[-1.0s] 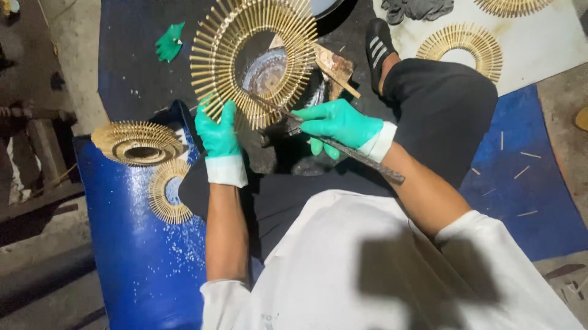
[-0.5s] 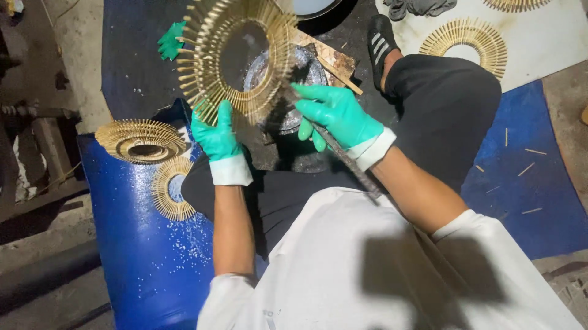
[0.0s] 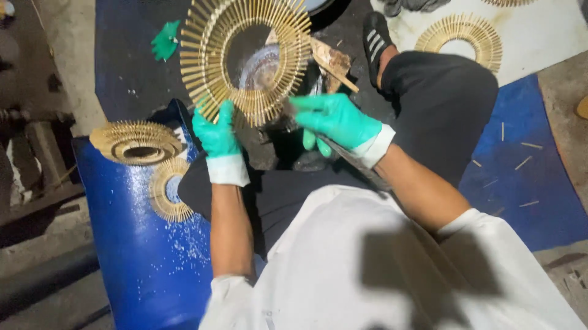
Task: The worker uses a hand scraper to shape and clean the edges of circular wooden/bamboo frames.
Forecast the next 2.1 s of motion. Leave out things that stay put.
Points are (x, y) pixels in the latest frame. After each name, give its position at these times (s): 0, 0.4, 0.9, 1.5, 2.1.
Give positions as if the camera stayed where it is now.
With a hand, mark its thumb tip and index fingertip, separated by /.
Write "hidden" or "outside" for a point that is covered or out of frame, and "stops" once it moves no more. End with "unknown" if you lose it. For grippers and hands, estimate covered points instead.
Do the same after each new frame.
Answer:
long dark metal scraper: (323, 139) (310, 128) (320, 137) (318, 137) (325, 137)
right hand: (301, 118)/(288, 105) (299, 116)/(284, 103) (300, 125)/(288, 115) (299, 106)/(288, 93) (305, 125)/(292, 114)

